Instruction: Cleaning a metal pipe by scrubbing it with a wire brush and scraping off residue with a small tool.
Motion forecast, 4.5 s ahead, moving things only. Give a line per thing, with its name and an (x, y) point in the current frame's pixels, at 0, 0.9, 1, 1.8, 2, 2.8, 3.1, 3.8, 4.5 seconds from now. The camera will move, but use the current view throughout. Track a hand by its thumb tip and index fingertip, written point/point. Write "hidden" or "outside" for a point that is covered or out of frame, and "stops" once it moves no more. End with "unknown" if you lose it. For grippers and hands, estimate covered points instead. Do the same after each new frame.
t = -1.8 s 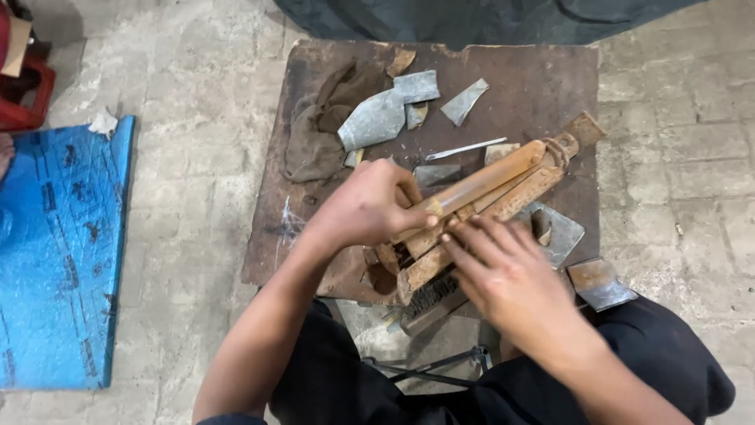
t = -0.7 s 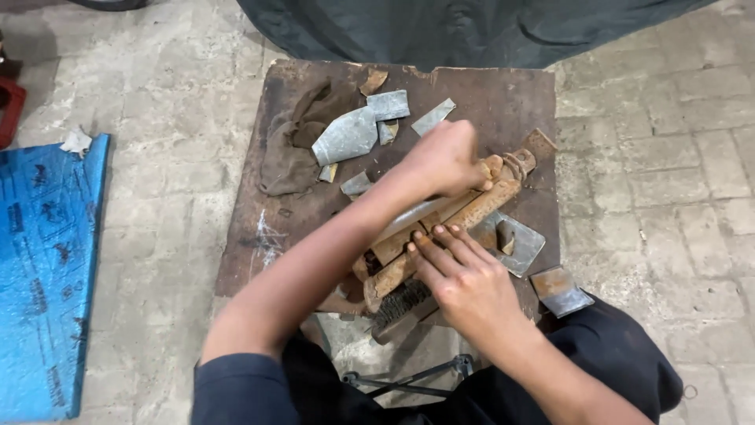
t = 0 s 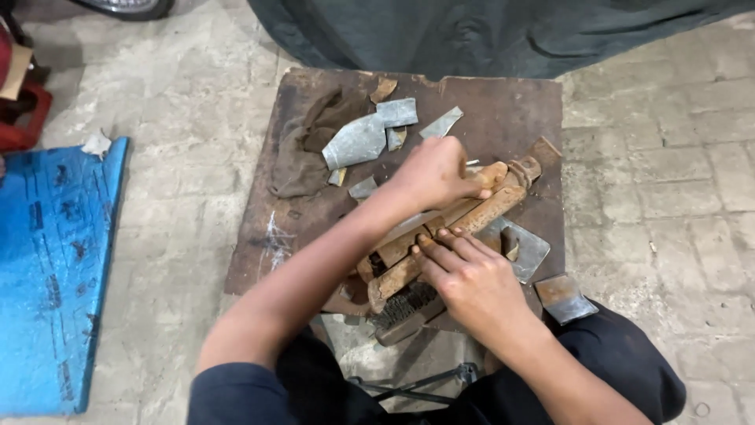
rusty metal pipe assembly: (460, 218) (444, 215) (443, 216) (445, 218) (447, 217) (432, 223) stops
rust-stained sandpaper piece: hidden hidden hidden hidden hidden (357, 219) (366, 221) (380, 269) (387, 268)
left hand: (482, 196)/(464, 187) (382, 244)/(369, 240) (394, 238)/(379, 235) (408, 240)/(380, 240) (412, 241)/(385, 237) (335, 230)/(341, 202) (356, 229)/(356, 207) (360, 282)/(365, 266) (361, 284)/(367, 271)
right hand: (418, 265)/(420, 255) (407, 269)/(415, 255) (408, 269)/(415, 255) (408, 269)/(417, 258) (410, 272)/(418, 255) (421, 280)/(409, 248) (419, 285)/(406, 252) (398, 273)/(399, 238) (421, 267)/(417, 263)

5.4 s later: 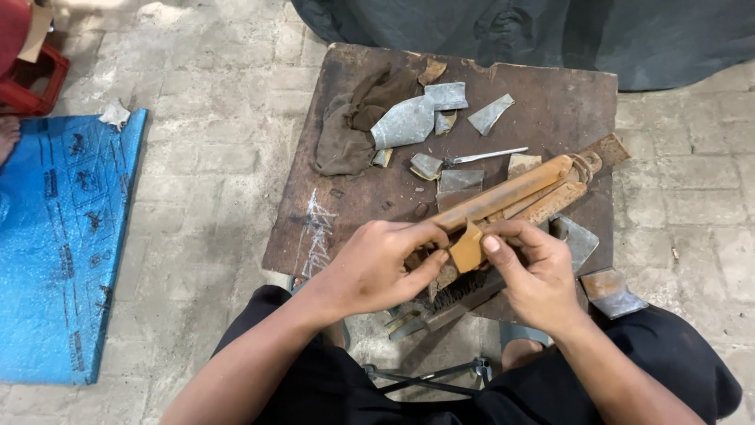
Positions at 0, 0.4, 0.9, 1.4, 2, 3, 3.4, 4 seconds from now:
rust-stained sandpaper piece: (467, 249) (469, 249) (468, 245) (475, 248) (464, 250) (458, 213) (456, 201) (443, 208)
left hand: (437, 252)/(443, 247) (451, 260)/(460, 260) (454, 254)/(464, 254) (457, 266)/(456, 262) (451, 257)/(463, 256) (424, 246)/(421, 221) (418, 234)/(420, 215) (406, 223)/(411, 212)
right hand: (488, 243)/(481, 236) (483, 243)/(484, 225) (473, 255)/(471, 228) (476, 257)/(491, 251) (472, 276)/(467, 263) (442, 259)/(446, 203) (441, 263)/(456, 194) (415, 278)/(422, 222)

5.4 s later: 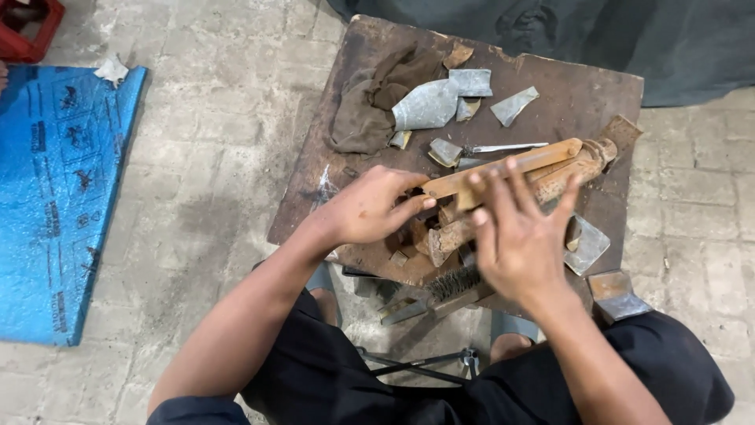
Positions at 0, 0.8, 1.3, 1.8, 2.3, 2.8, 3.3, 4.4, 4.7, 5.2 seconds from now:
rusty metal pipe assembly: (517, 187) (515, 185) (516, 186) (514, 189) (516, 187) (513, 184) (516, 197) (521, 199) stops
rust-stained sandpaper piece: (468, 195) (444, 204) (464, 183) (443, 190) (450, 184) (460, 178) (436, 197) hidden hidden (439, 205)
left hand: (423, 202)/(427, 186) (426, 201)/(428, 184) (426, 200)/(429, 183) (417, 199)/(418, 198) (417, 203)/(418, 202) (415, 201)/(417, 201) (422, 210)/(423, 208) (428, 215)/(433, 198) (423, 222)/(433, 200) (445, 224)/(428, 228)
right hand: (475, 209)/(479, 171) (453, 222)/(441, 192) (462, 209)/(466, 167) (441, 236)/(456, 169) (439, 231)/(475, 162) (447, 217)/(462, 162) (418, 257)/(449, 191) (454, 235)/(474, 172) (446, 242)/(466, 176) (427, 268)/(450, 197)

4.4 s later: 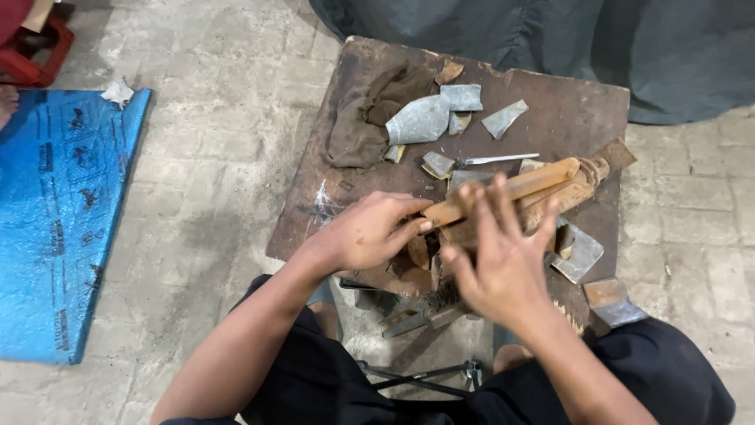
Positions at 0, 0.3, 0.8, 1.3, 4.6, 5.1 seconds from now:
rusty metal pipe assembly: (514, 208) (513, 211) (515, 211) (513, 215) (519, 222) (502, 226)
rust-stained sandpaper piece: hidden hidden (434, 215) (439, 217) (460, 223) (442, 230)
left hand: (423, 225)/(429, 208) (419, 232)/(428, 210) (439, 233)/(423, 238) (454, 239)/(432, 228) (450, 242)/(417, 253) (439, 247)/(407, 257)
right hand: (449, 244)/(467, 182) (441, 251)/(460, 187) (423, 276)/(444, 207) (469, 259)/(490, 189) unknown

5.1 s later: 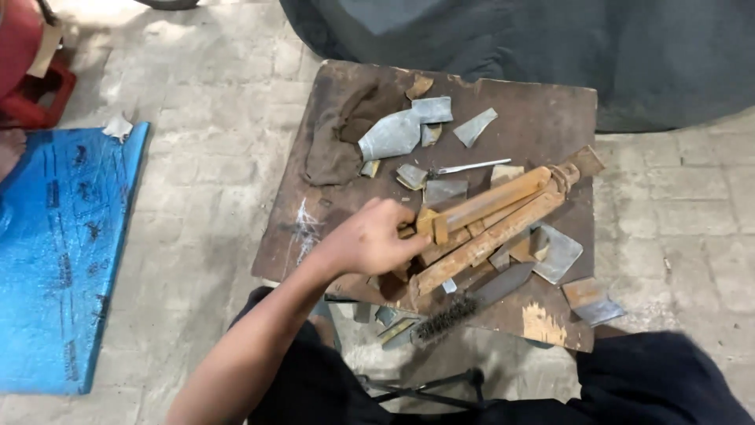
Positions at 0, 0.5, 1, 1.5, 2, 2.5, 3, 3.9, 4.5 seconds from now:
rusty metal pipe assembly: (491, 218) (503, 209) (502, 204) (507, 219) (509, 230) (495, 210) (497, 209) stops
rust-stained sandpaper piece: (432, 226) (439, 216) (437, 207) (446, 214) (477, 223) (484, 193) (478, 195) (414, 214) (439, 204)
left hand: (429, 243)/(399, 255) (432, 235)/(412, 248) (432, 235)/(426, 214) (427, 254)/(445, 223) (429, 282)/(451, 241) (411, 228)/(429, 206) (404, 227)/(419, 205) (413, 235)/(406, 221) (414, 234)/(410, 220)

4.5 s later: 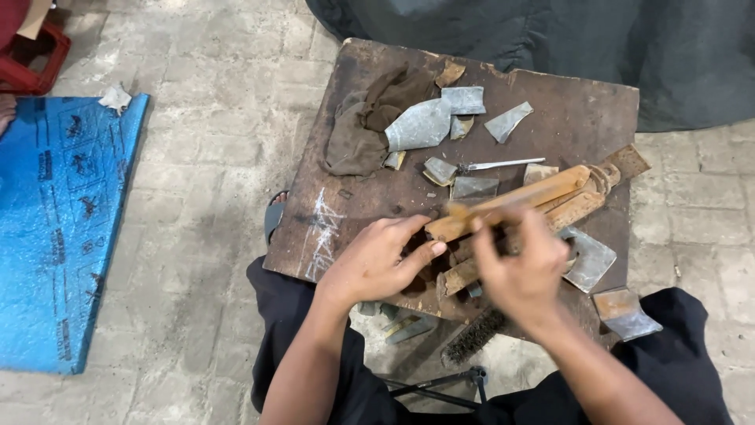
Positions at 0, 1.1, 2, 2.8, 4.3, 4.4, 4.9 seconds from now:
rust-stained sandpaper piece: (460, 215) (457, 212) (454, 209) (440, 225) (456, 221) (459, 218) (480, 209)
right hand: (478, 222)/(484, 222) (469, 218)/(464, 215) (466, 215)/(463, 212) (461, 221)/(459, 218) (463, 227)/(466, 231) (468, 226)/(471, 230) (478, 221)/(482, 224)

